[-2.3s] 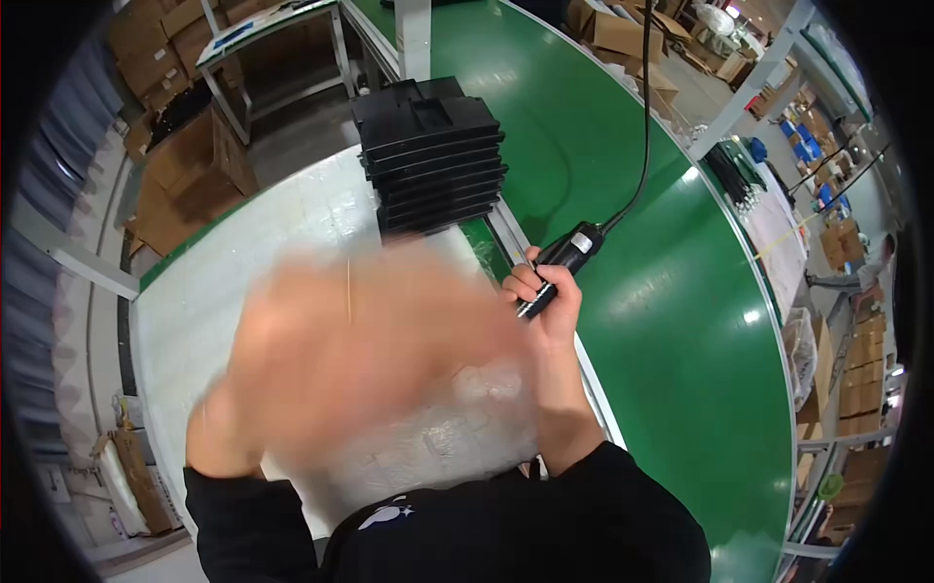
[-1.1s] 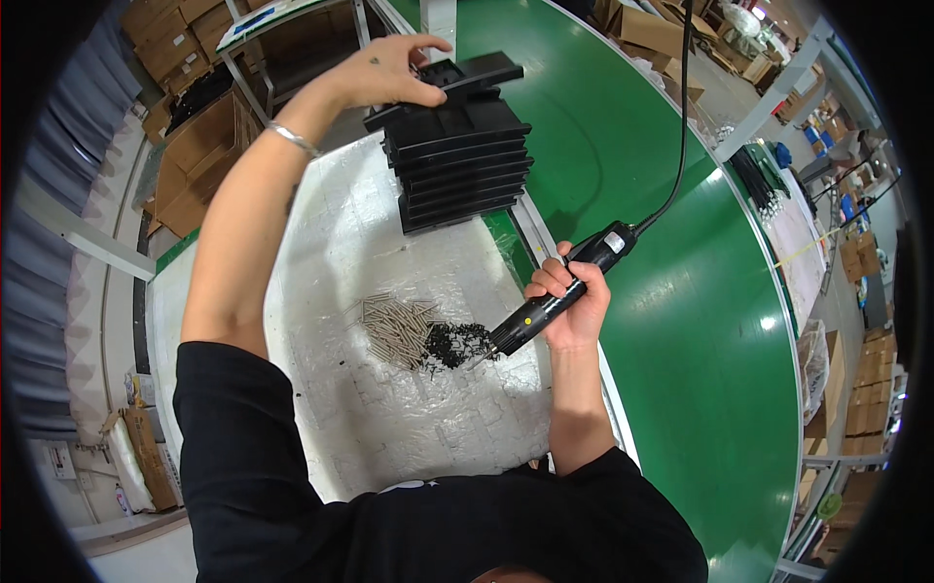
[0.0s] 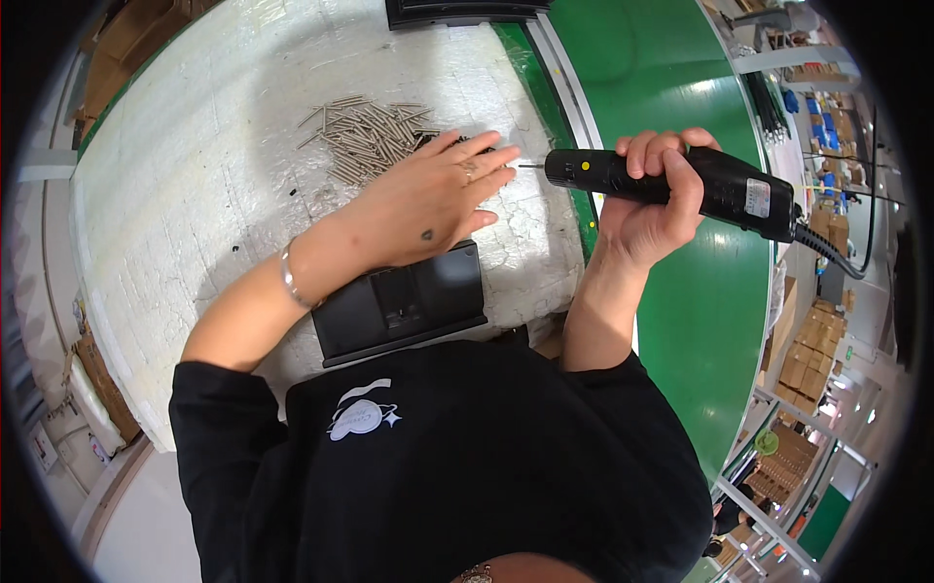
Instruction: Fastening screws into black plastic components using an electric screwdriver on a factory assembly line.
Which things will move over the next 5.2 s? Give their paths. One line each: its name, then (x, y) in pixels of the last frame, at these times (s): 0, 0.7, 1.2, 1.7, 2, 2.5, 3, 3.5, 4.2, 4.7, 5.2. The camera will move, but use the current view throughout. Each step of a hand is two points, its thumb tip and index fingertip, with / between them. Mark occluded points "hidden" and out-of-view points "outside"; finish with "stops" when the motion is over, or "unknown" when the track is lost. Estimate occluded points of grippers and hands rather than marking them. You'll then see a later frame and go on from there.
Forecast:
black electric screwdriver: (671, 181) (663, 203) (666, 211) (678, 226) (659, 211) (690, 250) (651, 279) (635, 263) (492, 351) (477, 342) (451, 344)
left hand: (490, 213)/(504, 169) (464, 224)/(486, 195) (466, 227)/(487, 192) (466, 223)/(488, 191) (487, 216)/(501, 191) (496, 208)/(509, 192) (473, 217)/(479, 202) (316, 125)/(313, 120) (373, 297)/(371, 281) (377, 294)/(371, 281) (383, 297)/(379, 287)
right hand: (673, 156)/(687, 126) (655, 179)/(680, 143) (659, 193)/(682, 153) (680, 214)/(700, 164) (644, 187)/(666, 152) (714, 249)/(737, 193) (663, 311)/(720, 245) (649, 277)/(679, 212) (484, 412)/(517, 349) (476, 392)/(502, 334) (436, 390)/(472, 338)

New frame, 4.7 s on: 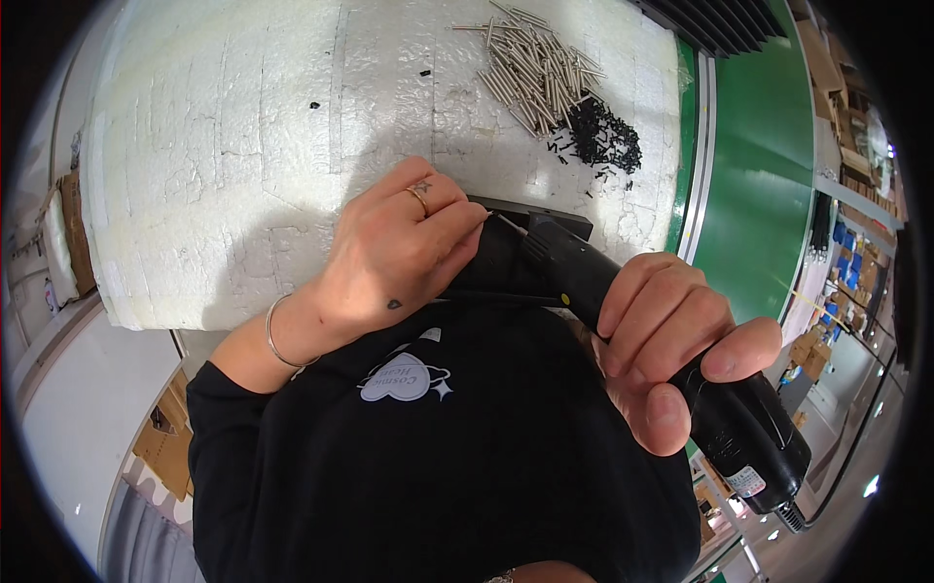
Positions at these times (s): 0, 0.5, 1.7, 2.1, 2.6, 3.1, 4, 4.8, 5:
black electric screwdriver: (679, 357) (671, 354) (738, 251) (756, 291) (767, 313) (754, 346) (761, 321) (714, 376) (701, 367)
small metal spring: hidden hidden hidden hidden hidden hidden (490, 36) (508, 222) (507, 224)
left hand: (466, 229)/(474, 215) (471, 236)/(479, 225) (491, 216)/(498, 201) (563, 170)/(574, 160) (576, 180)/(572, 171) (558, 180)/(554, 178) (483, 60)/(491, 28) (477, 232)/(493, 220) (479, 235)/(496, 224)
right hand: (643, 402)/(724, 363) (619, 392)/(709, 360) (727, 234)/(770, 186) (764, 301)/(812, 262) (777, 357)/(826, 315) (730, 371)/(795, 347) (766, 350)/(819, 313) (691, 414)/(761, 386) (674, 403)/(746, 374)

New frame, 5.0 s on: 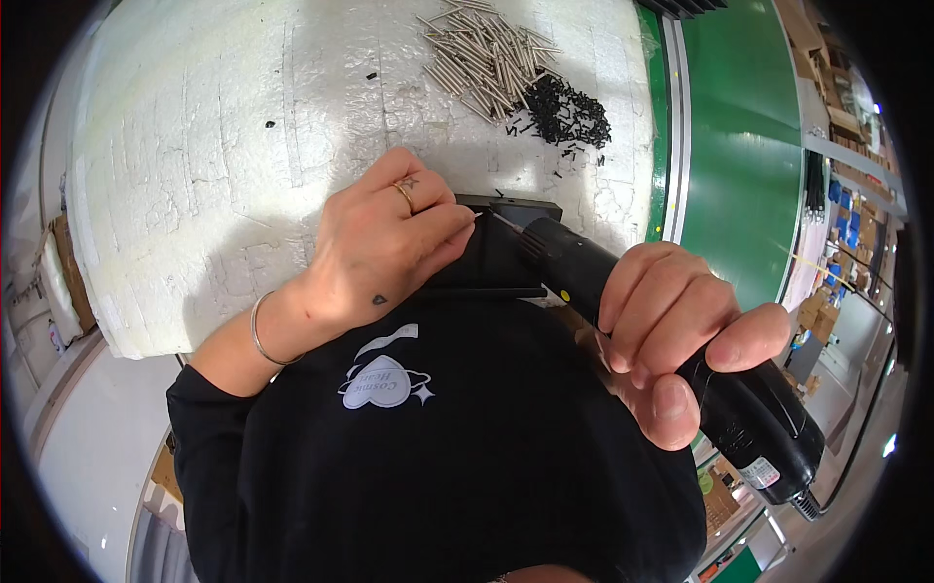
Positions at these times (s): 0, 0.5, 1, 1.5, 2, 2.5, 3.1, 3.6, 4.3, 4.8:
black electric screwdriver: (683, 353) (680, 346) (669, 339) (650, 345) (638, 332) (627, 332) (700, 263) (735, 315) (733, 341) (743, 351)
black plastic panel: (476, 252) (476, 252) (476, 252) (476, 252) (476, 252) (476, 252) (460, 248) (437, 256) (424, 249) (424, 249)
left hand: (450, 231)/(463, 218) (446, 230)/(463, 215) (447, 231)/(460, 219) (462, 240)/(456, 231) (460, 244)/(462, 231) (464, 244)/(468, 231) (436, 304)/(472, 234) (411, 241)/(415, 210) (493, 226)/(496, 201) (494, 217)/(506, 192)
right hand: (656, 394)/(735, 359) (651, 386)/(730, 344) (646, 378)/(721, 338) (605, 387)/(696, 351) (578, 382)/(676, 341) (552, 370)/(654, 331) (691, 263)/(743, 201) (761, 361)/(814, 305) (766, 424)/(830, 377) (758, 438)/(833, 381)

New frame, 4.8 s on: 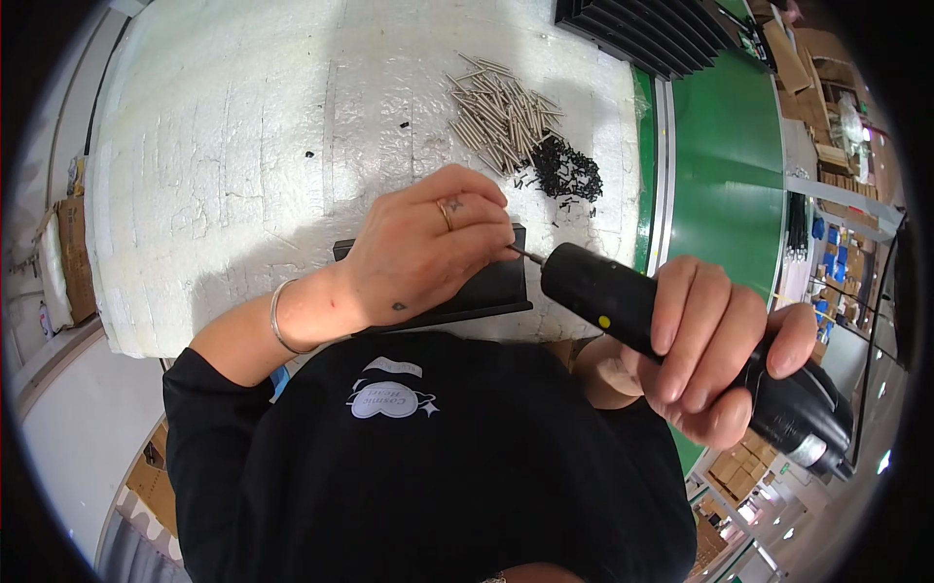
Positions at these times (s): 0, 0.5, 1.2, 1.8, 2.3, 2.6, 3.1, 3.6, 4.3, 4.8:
black electric screwdriver: (700, 345) (720, 317) (604, 330) (573, 315) (518, 323) (499, 323) (690, 246) (683, 233) (722, 289) (715, 290)
small metal spring: hidden (467, 62) (422, 250) (421, 251) (434, 255) (435, 255) (438, 273) stops
left hand: (500, 256)/(512, 234) (458, 57)/(461, 49) (399, 264)/(403, 252) (401, 268)/(404, 256) (424, 286)/(424, 275) (428, 284)/(423, 279) (432, 337)/(468, 266) (471, 220)/(489, 185) (535, 203)/(536, 190) (518, 187)/(537, 166)
right hand: (722, 411)/(780, 360) (739, 345)/(785, 302) (588, 386)/(656, 329) (549, 356)/(619, 305) (450, 357)/(521, 322) (432, 361)/(482, 328) (706, 237)/(740, 190) (681, 209)/(715, 172) (749, 312)/(785, 273) (721, 316)/(761, 284)

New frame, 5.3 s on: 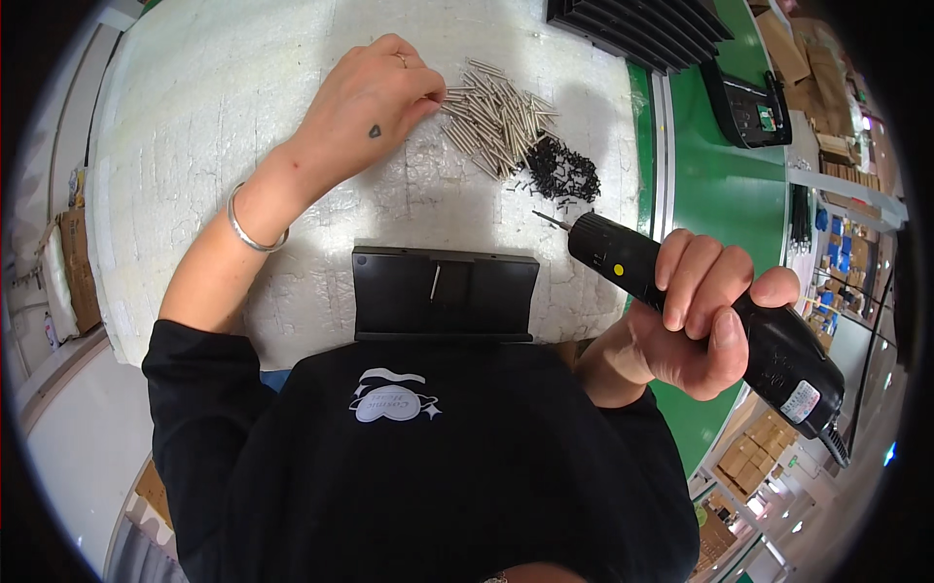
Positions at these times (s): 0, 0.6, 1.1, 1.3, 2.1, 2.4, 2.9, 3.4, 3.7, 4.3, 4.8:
black electric screwdriver: (709, 310) (687, 341) (626, 367) (622, 367) (579, 357) (668, 359) (731, 327) (745, 342) (741, 331) (756, 333) (696, 259)
black plastic panel: (444, 296) (444, 296) (444, 296) (444, 296) (444, 296) (447, 295) (214, 89) (218, 99) (220, 105) (225, 117) (225, 117)
black plastic panel: hidden hidden hidden hidden hidden hidden outside outside outside (484, 190) (427, 302)
small metal spring: (445, 102) (450, 162) (458, 269) (457, 269) (461, 272) hidden hidden hidden hidden hidden (215, 102)
left hand: (431, 102)/(430, 98) (425, 179)/(440, 163) (434, 284)/(441, 273) (436, 284)/(442, 273) (443, 299)/(442, 291) (445, 346)/(470, 272) (216, 133)/(198, 79) outside outside (397, 244)/(380, 231) (379, 318)/(359, 288)
right hand: (726, 327)/(766, 289) (694, 371)/(740, 336) (595, 403)/(665, 370) (587, 399)/(655, 369) (513, 385)/(579, 359) (693, 420)/(759, 378) (748, 325)/(772, 296) (739, 329)/(760, 306) (725, 313)/(749, 298) (754, 321)/(776, 301) (684, 233)/(725, 197)

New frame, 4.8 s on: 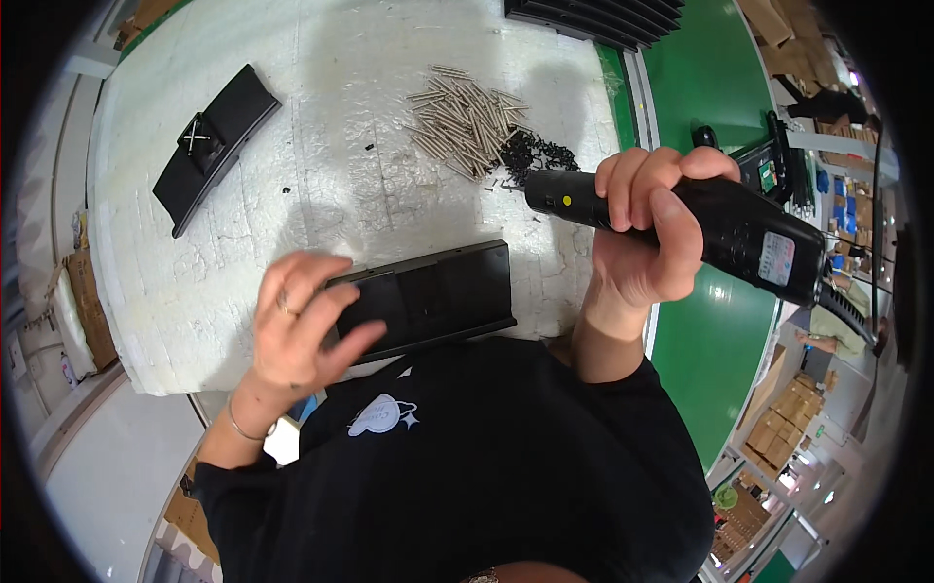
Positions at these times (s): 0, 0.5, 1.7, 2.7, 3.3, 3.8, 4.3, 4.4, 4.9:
black electric screwdriver: (677, 226) (674, 229) (679, 303) (539, 355) (522, 350) (483, 356) (463, 361) (507, 327) (619, 195)
small metal spring: hidden hidden (474, 172) (401, 272) (404, 274) (413, 280) (415, 279) (413, 281) (415, 297)
left hand: (376, 322)/(352, 294) (476, 203)/(482, 183) (460, 182)/(462, 172) (387, 290)/(388, 280) (391, 286)/(387, 279) (404, 301)/(399, 294) (413, 306)/(398, 313) (412, 309)/(400, 313) (413, 271)/(397, 264)
right hand: (660, 200)/(698, 156) (656, 208)/(696, 163) (643, 329)/(716, 280) (499, 430)/(560, 377) (482, 422)/(544, 369) (437, 412)/(488, 375) (412, 407)/(440, 366) (479, 365)/(521, 314) (579, 166)/(625, 111)

